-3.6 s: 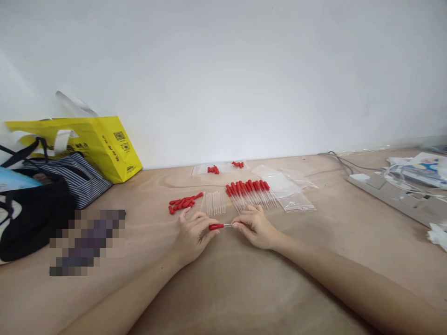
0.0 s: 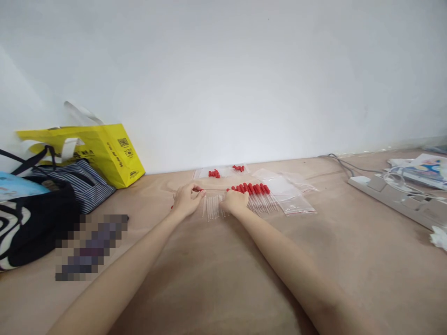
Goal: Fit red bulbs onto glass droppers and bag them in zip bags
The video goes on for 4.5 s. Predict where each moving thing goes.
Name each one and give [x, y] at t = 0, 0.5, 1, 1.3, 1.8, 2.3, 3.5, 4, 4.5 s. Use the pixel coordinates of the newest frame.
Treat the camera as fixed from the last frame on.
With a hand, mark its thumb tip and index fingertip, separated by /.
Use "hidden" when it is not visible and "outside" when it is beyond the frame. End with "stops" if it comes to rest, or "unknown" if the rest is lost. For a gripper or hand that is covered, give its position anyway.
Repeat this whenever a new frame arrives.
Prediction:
red rubber bulb: [198, 189] [218, 232] [218, 232] [215, 227] [216, 229] [217, 234] [217, 234] [226, 197] [225, 198]
clear glass dropper tube: hidden [240, 216] [237, 222] [235, 225] [232, 228] [232, 232] [232, 233] [234, 207] hidden
left hand: [204, 193]/[202, 193] [214, 231]/[221, 233] [220, 233]/[222, 230] [215, 229]/[219, 230] [218, 230]/[221, 229] [222, 235]/[223, 236] [222, 235]/[223, 235] [198, 216]/[192, 204] [187, 209]/[184, 207]
right hand: [225, 202]/[227, 202] [247, 219]/[246, 221] [247, 225]/[241, 223] [242, 228]/[237, 228] [239, 231]/[234, 232] [239, 234]/[235, 236] [235, 234]/[232, 234] [236, 212]/[234, 211] [227, 204]/[229, 204]

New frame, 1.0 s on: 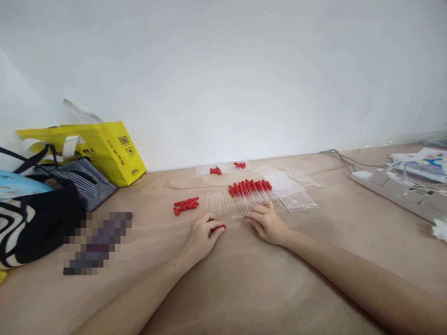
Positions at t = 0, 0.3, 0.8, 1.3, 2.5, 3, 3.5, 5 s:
red rubber bulb: [221, 227] [218, 223] [220, 224] [221, 229] [221, 229] [229, 193] [227, 194] [224, 194]
clear glass dropper tube: [240, 217] [237, 220] [236, 223] [235, 227] [236, 227] [237, 203] hidden [231, 206]
red rubber bulb: hidden hidden hidden hidden hidden hidden [183, 208] [223, 231]
left hand: [223, 229]/[225, 225] [218, 224]/[221, 225] [221, 225]/[224, 224] [225, 230]/[226, 231] [225, 230]/[226, 230] [201, 212]/[195, 201] [189, 206]/[187, 204] [225, 231]/[227, 232]
right hand: [250, 220]/[243, 218] [245, 223]/[239, 224] [242, 226]/[237, 227] [242, 229]/[238, 231] [238, 229]/[235, 229] [239, 207]/[236, 207] [229, 200]/[231, 200] [252, 226]/[252, 225]

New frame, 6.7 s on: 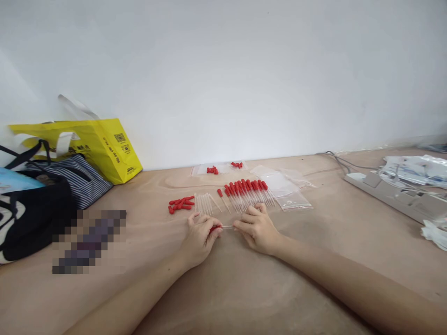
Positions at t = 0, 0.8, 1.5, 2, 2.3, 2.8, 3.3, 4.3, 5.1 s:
red rubber bulb: [217, 228] [217, 227] [217, 233] [216, 229] [219, 232] [217, 229] [220, 193] hidden [223, 192]
clear glass dropper tube: [231, 226] [232, 225] [232, 230] [231, 227] [232, 229] [231, 228] [228, 201] hidden [231, 204]
red rubber bulb: hidden hidden hidden hidden hidden hidden hidden [194, 207] [213, 230]
right hand: [239, 228]/[234, 229] [237, 225]/[234, 227] [235, 231]/[232, 232] [234, 228]/[231, 231] [233, 230]/[232, 234] [232, 229]/[231, 232] [228, 203]/[231, 209] [217, 203]/[218, 202] [253, 221]/[247, 222]

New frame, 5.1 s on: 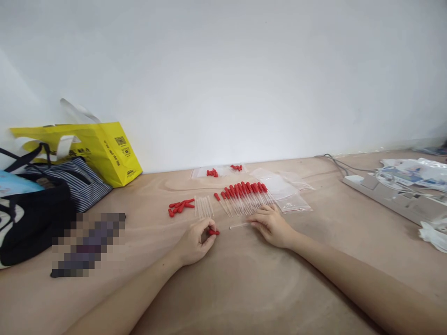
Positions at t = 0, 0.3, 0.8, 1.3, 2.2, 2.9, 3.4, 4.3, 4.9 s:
red rubber bulb: [214, 233] [213, 231] [215, 225] [220, 226] [221, 236] [222, 235] [223, 228] [221, 234] [221, 234]
clear glass dropper tube: [240, 225] [239, 225] [239, 225] [236, 221] [235, 232] [233, 232] [236, 227] [235, 232] [234, 232]
left hand: [214, 236]/[216, 235] [212, 234]/[217, 229] [215, 226]/[221, 224] [221, 229]/[224, 228] [224, 235]/[226, 238] [224, 234]/[227, 238] [223, 234]/[223, 226] [222, 233]/[221, 237] [221, 234]/[221, 238]
right hand: [253, 224]/[248, 225] [252, 227]/[250, 227] [241, 226]/[246, 225] [242, 222]/[240, 225] [243, 230]/[238, 235] [234, 231]/[231, 236] [238, 225]/[235, 231] [238, 230]/[237, 235] [238, 230]/[236, 236]

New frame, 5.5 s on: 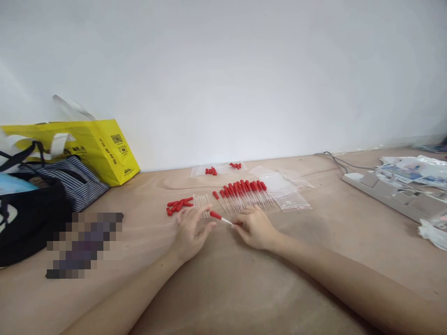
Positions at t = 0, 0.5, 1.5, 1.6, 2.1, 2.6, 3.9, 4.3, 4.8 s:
red rubber bulb: [215, 215] [220, 194] hidden hidden hidden hidden hidden hidden hidden
red rubber bulb: hidden hidden [199, 215] [207, 225] [219, 234] [216, 226] [216, 235] [215, 232] [213, 229]
clear glass dropper tube: hidden hidden [208, 198] [215, 196] [237, 217] [232, 227] [230, 232] [229, 230] [227, 230]
left hand: [211, 220]/[211, 210] [180, 208]/[178, 205] [197, 217]/[197, 217] [205, 225]/[205, 225] [219, 234]/[223, 234] [216, 228]/[219, 228] [221, 234]/[221, 238] [220, 233]/[220, 234] [217, 230]/[217, 228]
right hand: [235, 225]/[234, 227] [224, 201]/[226, 204] [211, 203]/[214, 203] [219, 202]/[221, 204] [248, 223]/[241, 224] [242, 231]/[236, 231] [236, 233]/[232, 237] [234, 231]/[231, 234] [230, 232]/[231, 236]

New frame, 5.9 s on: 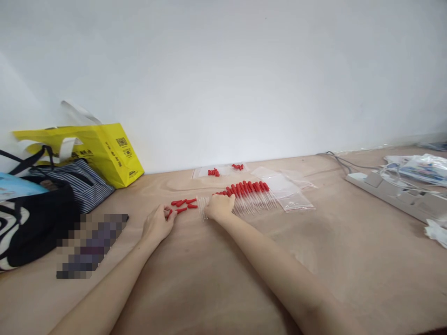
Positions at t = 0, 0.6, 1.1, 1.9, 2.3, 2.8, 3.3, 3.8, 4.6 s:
red rubber bulb: [168, 213] [212, 222] [221, 228] [223, 235] [222, 236] [221, 232] [220, 208] [218, 197] hidden
clear glass dropper tube: hidden [238, 212] [236, 227] [235, 234] [235, 233] [236, 230] [232, 215] hidden hidden
left hand: [176, 211]/[171, 211] [212, 224]/[215, 223] [221, 230]/[227, 228] [226, 233]/[228, 236] [227, 234]/[227, 239] [225, 235]/[225, 232] [205, 217]/[202, 206] [182, 210]/[182, 208] [182, 208]/[183, 208]
right hand: [209, 207]/[212, 206] [242, 215]/[238, 215] [246, 230]/[237, 230] [247, 234]/[238, 235] [243, 234]/[235, 237] [241, 232]/[235, 234] [236, 219]/[231, 217] [226, 202]/[226, 201] [211, 207]/[212, 207]

